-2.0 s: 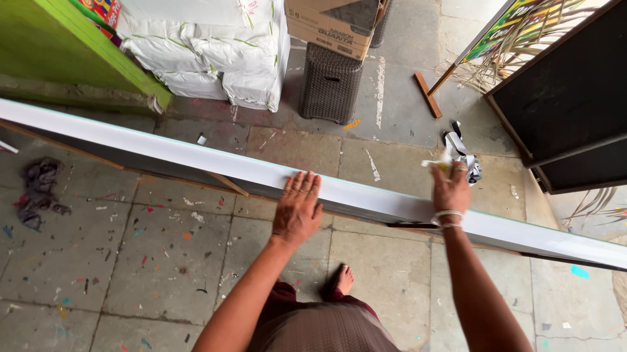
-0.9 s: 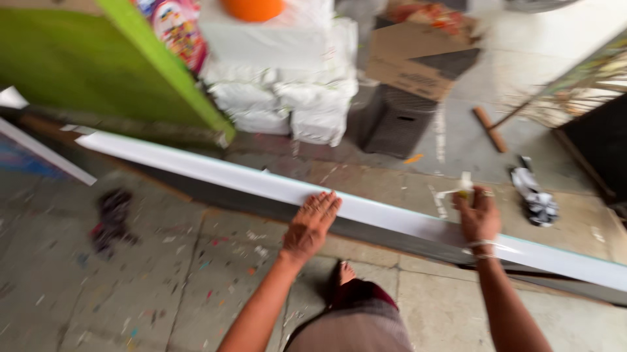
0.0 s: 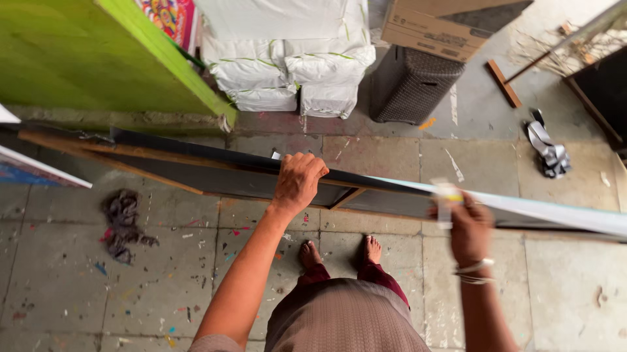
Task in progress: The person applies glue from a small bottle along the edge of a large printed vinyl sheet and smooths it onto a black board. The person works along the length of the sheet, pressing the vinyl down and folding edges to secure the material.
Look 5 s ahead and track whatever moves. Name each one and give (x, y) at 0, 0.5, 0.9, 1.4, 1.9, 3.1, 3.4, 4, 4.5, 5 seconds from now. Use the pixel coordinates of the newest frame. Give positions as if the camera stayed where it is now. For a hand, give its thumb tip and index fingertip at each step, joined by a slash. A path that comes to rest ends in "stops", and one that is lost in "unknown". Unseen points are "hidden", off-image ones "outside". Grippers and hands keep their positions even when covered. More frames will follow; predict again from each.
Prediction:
small glue bottle: (448, 194) (357, 188) (346, 181) (419, 193) (476, 205) (494, 209) (387, 191) (341, 173) (489, 197) (375, 144)
large vinyl sheet with white edge: (333, 177) (339, 175) (339, 170) (352, 172) (359, 174) (356, 172) (340, 169) (326, 165) (341, 174) (344, 182)
left hand: (327, 168)/(321, 173) (339, 164)/(332, 168) (337, 160)/(331, 164) (333, 158)/(329, 161) (329, 157)/(321, 164) (331, 154)/(326, 160) (321, 142)/(330, 162) (320, 134)/(335, 167) (331, 182)/(331, 168) (322, 181)/(321, 185)
right hand: (453, 202)/(448, 189) (353, 194)/(359, 181) (339, 186)/(346, 175) (411, 195)/(419, 185) (470, 205)/(478, 198) (485, 208)/(492, 202) (380, 193)/(386, 182) (331, 178)/(338, 170) (481, 206)/(487, 198) (370, 150)/(384, 141)

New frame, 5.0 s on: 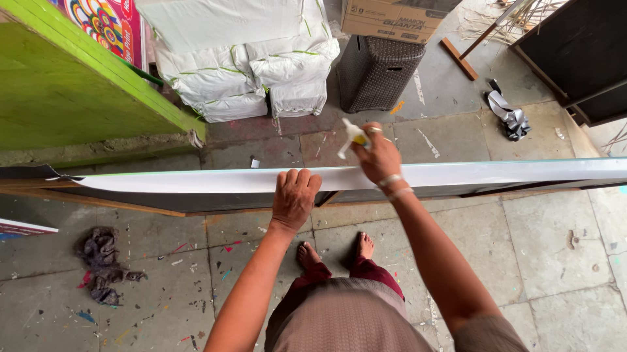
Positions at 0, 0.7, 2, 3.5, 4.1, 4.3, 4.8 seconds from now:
small glue bottle: (357, 136) (340, 143) (383, 148) (412, 149) (413, 144) stops
large vinyl sheet with white edge: (333, 178) (330, 180) (352, 197) (372, 191) (376, 183) (372, 181) (360, 184)
left hand: (311, 182)/(311, 185) (311, 179)/(309, 183) (292, 164)/(278, 155) (363, 183)/(356, 154) (373, 170)/(362, 149) (364, 167)/(353, 145) (299, 167)/(283, 144)
right hand: (352, 143)/(364, 132) (337, 150)/(348, 141) (384, 151)/(389, 146) (409, 155)/(417, 152) (409, 150)/(420, 148) (409, 147)/(420, 144) (405, 149)/(415, 147)

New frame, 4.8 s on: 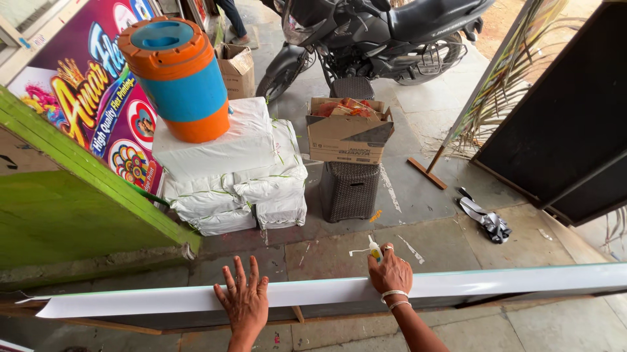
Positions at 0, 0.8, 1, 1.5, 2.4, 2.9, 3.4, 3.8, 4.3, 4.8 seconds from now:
small glue bottle: (375, 250) (371, 252) (374, 251) (383, 249) (415, 242) (341, 247) (341, 245) (368, 235) (383, 237) (216, 290)
large vinyl sheet with white edge: (328, 291) (355, 292) (357, 293) (331, 293) (328, 297) (333, 301) (327, 299) (289, 292) (258, 294) (264, 287)
left hand: (267, 274)/(252, 252) (352, 276)/(341, 247) (357, 287)/(340, 258) (295, 279)/(290, 262) (287, 288)/(284, 263) (331, 292)/(328, 263) (345, 300)/(336, 262) (221, 299)/(226, 270) (138, 296)/(148, 283) (152, 278)/(156, 275)
right hand: (372, 254)/(383, 252) (368, 256)/(380, 253) (368, 256)/(381, 251) (379, 253)/(393, 251) (406, 246)/(417, 246) (335, 251)/(348, 250) (335, 250)/(348, 246) (358, 235)/(374, 233) (377, 232)/(383, 234) (216, 299)/(219, 286)

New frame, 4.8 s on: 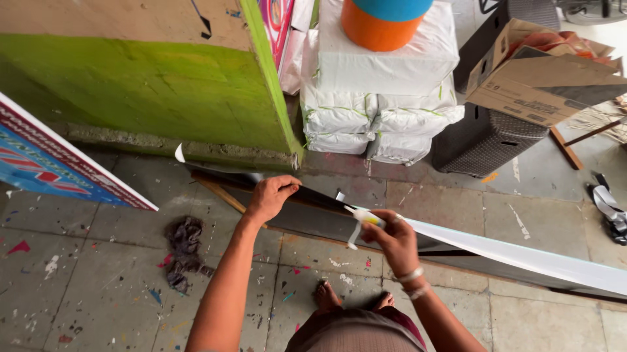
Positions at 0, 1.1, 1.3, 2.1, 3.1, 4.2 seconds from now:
small glue bottle: (367, 217) (355, 208) (382, 217) (470, 251) (374, 179) (373, 183)
left hand: (299, 186)/(299, 183) (314, 180)/(314, 180) (311, 180)/(312, 179) (333, 214)/(317, 190) (327, 201)/(320, 208) (307, 180)/(295, 173)
right hand: (369, 226)/(369, 214) (349, 214)/(357, 204) (376, 223)/(385, 213) (468, 253)/(471, 250) (372, 180)/(383, 178) (369, 188)/(378, 185)

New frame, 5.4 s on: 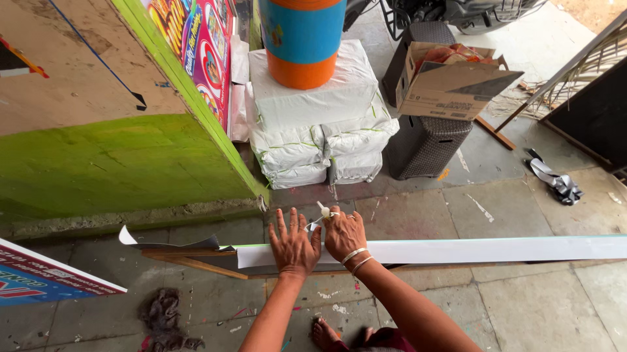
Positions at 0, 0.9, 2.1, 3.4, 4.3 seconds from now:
small glue bottle: (326, 213) (368, 216) (389, 212) (314, 212) (258, 258)
large vinyl sheet with white edge: (382, 252) (374, 261) (365, 260) (359, 261) (326, 253)
left hand: (318, 228)/(300, 214) (306, 236)/(293, 223) (280, 245)/(260, 222) (313, 277)/(295, 232) (207, 239)/(206, 237)
right hand: (327, 220)/(331, 213) (367, 221)/(373, 216) (386, 214)/(397, 212) (311, 219)/(315, 216) (258, 265)/(262, 249)

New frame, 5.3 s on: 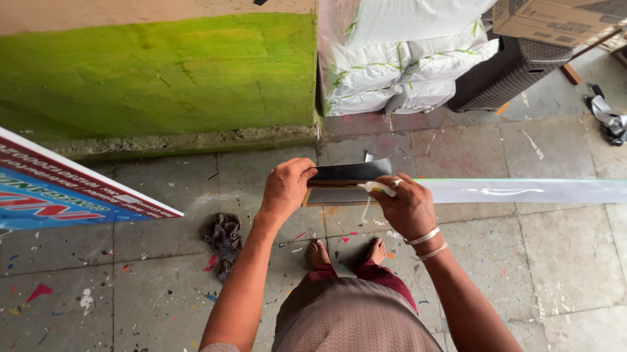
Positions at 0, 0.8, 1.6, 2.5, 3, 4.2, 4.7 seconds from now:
small glue bottle: (378, 188) (420, 174) (341, 148) (338, 145) (350, 137) (337, 141) (336, 139)
large vinyl sheet with white edge: (456, 191) (466, 193) (449, 192) (443, 187) (440, 189) (442, 188) (456, 189)
left hand: (316, 168)/(312, 168) (346, 196)/(332, 176) (333, 195)/(331, 202) (300, 193)/(292, 198) (331, 154)/(322, 156) (319, 159)/(309, 165) (323, 169)/(313, 167)
right hand: (371, 191)/(377, 181) (425, 177)/(426, 176) (340, 157)/(350, 149) (337, 153)/(344, 144) (344, 143)/(360, 138) (333, 147)/(344, 140) (331, 146)/(343, 140)

